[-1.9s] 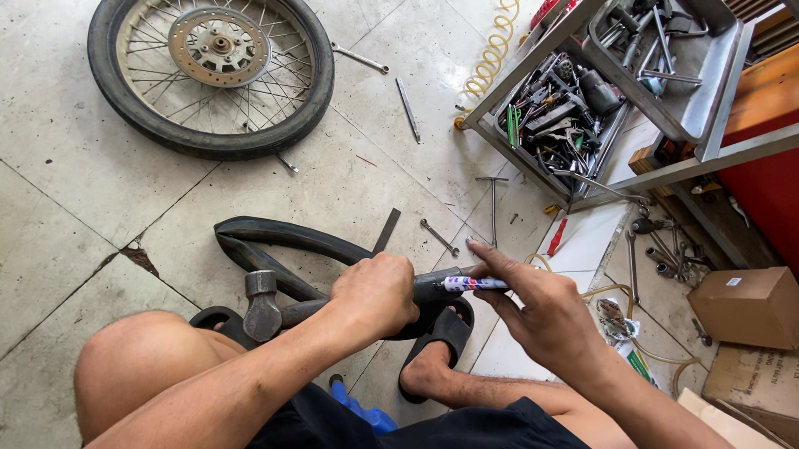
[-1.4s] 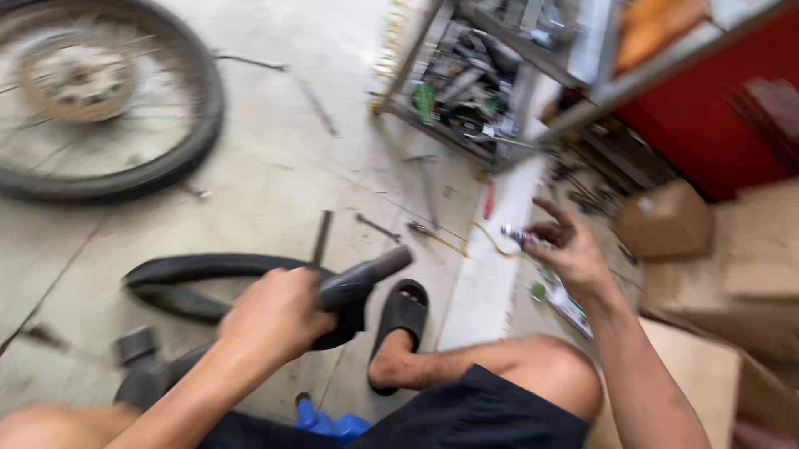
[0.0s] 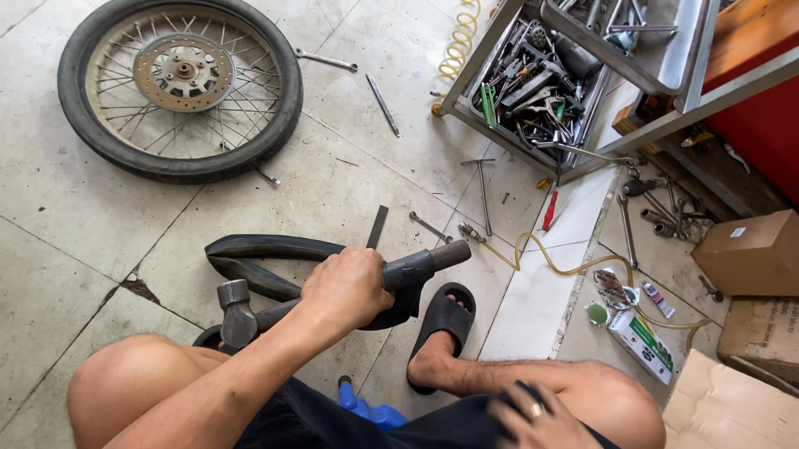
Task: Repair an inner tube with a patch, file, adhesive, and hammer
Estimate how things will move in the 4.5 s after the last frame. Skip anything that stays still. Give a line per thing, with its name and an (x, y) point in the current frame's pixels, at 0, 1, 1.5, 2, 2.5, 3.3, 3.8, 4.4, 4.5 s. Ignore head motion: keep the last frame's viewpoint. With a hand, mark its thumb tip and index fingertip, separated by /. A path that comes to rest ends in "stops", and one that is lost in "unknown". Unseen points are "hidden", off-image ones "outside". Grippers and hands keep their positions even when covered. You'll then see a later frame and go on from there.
black rubber inner tube: (312, 253) (294, 250) (298, 248) (299, 246) (302, 246) (304, 246) (317, 248) (355, 260) (381, 258)
ball-peen hammer: (327, 294) (319, 295) (317, 297) (316, 304) (317, 298) (315, 295) (324, 302) (345, 314) (350, 311)
left hand: (383, 296)/(371, 284) (373, 293)/(364, 278) (359, 281)/(367, 280) (360, 277)/(366, 279) (355, 262)/(362, 274) (365, 289)/(353, 281) (376, 299)/(361, 286) (404, 317)/(393, 293) (397, 319)/(389, 300)
right hand: (486, 436)/(480, 408) (403, 320)/(417, 260) (396, 320)/(411, 252) (389, 324)/(404, 261) (396, 321)/(427, 264) (387, 326)/(400, 267) (405, 310)/(449, 229) (418, 308)/(453, 234) (445, 309)/(488, 235)

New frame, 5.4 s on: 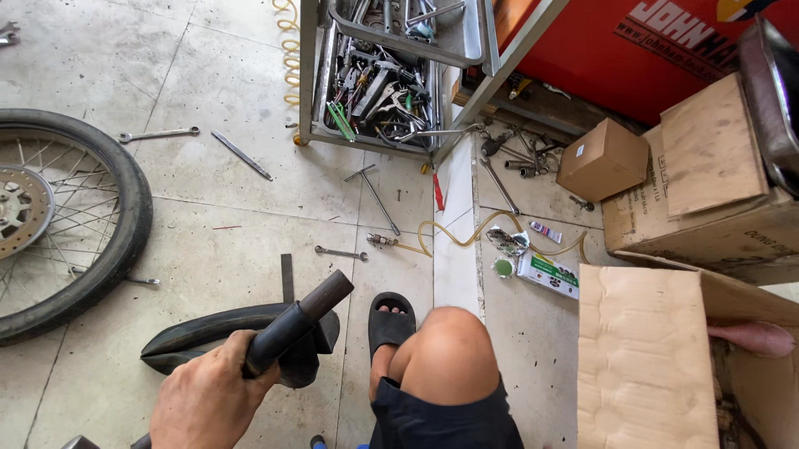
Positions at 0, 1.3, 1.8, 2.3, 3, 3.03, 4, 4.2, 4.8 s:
black rubber inner tube: (243, 327) (234, 325) (236, 321) (230, 330) (179, 343) (176, 343) (214, 333) (217, 331) (224, 331)
ball-peen hammer: (218, 384) (206, 377) (204, 377) (218, 369) (197, 393) (194, 395) (197, 417) stops
round green tire patch: (503, 267) (503, 267) (501, 262) (440, 227) (192, 340) (189, 343) (178, 351) (174, 353) (173, 356)
left hand: (276, 372)/(251, 349) (271, 354)/(250, 339) (271, 356)/(249, 336) (278, 356)/(255, 344) (264, 377)/(247, 363) (263, 378)/(247, 365) (271, 378)/(264, 371) (275, 373)/(269, 369) (279, 379)/(272, 370)

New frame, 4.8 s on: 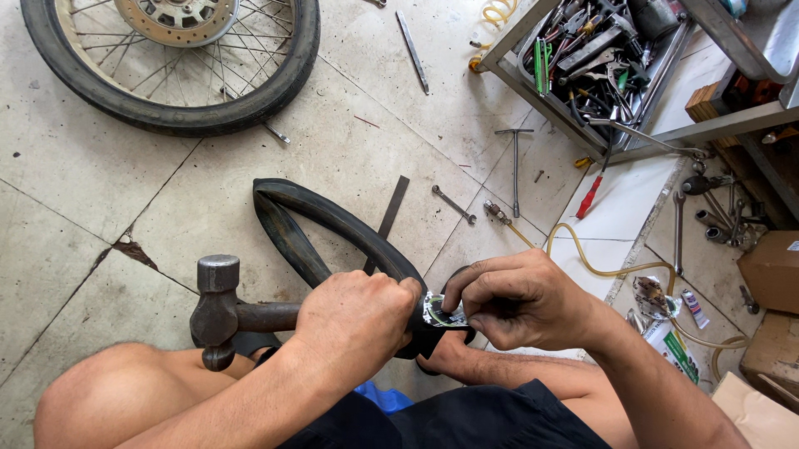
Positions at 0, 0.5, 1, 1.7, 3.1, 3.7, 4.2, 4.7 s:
black rubber inner tube: (368, 243) (373, 242) (377, 242) (369, 238) (363, 239) (353, 239) stops
round green tire patch: (443, 311) (459, 300) (448, 316) (444, 316) (428, 303) (426, 304) (425, 308) (423, 314)
left hand: (400, 321)/(395, 308) (403, 321)/(398, 312) (402, 317)/(402, 314) (406, 316)/(401, 312) (404, 321)/(391, 297) (400, 314)/(387, 293) (392, 317)/(381, 297) (393, 324)/(383, 302)
right hand: (483, 308)/(473, 317) (483, 304)/(492, 307) (481, 331)/(479, 328) (444, 360)/(450, 342) (431, 318)/(432, 285) (418, 318)/(426, 289) (431, 324)/(438, 295) (425, 322)/(425, 297)

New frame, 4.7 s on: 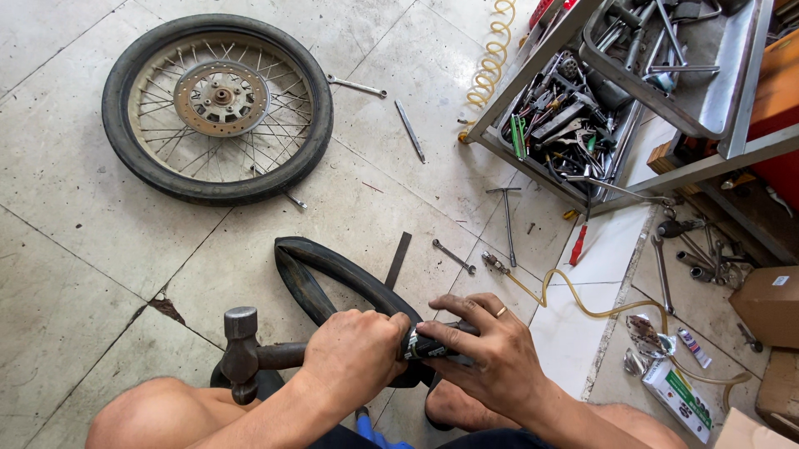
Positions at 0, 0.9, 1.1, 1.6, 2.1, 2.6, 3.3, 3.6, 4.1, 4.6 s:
black rubber inner tube: (360, 281) (361, 281) (358, 280) (337, 287) (347, 302) (455, 305) (410, 350) (433, 325) (406, 317) (413, 343)
ball-peen hammer: (337, 350) (340, 341) (336, 337) (357, 321) (393, 324) (455, 374) (488, 382) (470, 285) (455, 263) (411, 292)
round green tire patch: (422, 342) (424, 334) (419, 330) (425, 299) (435, 296) (485, 349) (488, 370) (466, 267) (454, 248) (415, 292)
left hand: (398, 359)/(389, 339) (396, 351)/(392, 336) (395, 348)/(387, 332) (407, 329)/(394, 314) (436, 323)/(413, 322) (434, 293)/(470, 287) (503, 411)/(520, 353) (473, 292)/(473, 261) (433, 268)/(428, 237) (408, 324)/(389, 312)
right hand: (424, 349)/(423, 326) (427, 348)/(426, 319) (421, 343)/(420, 321) (437, 314)/(457, 261) (440, 305)/(445, 285) (509, 339)/(503, 310) (455, 301)/(430, 267) (444, 246)/(444, 215) (428, 275)/(438, 225) (428, 328)/(420, 247)

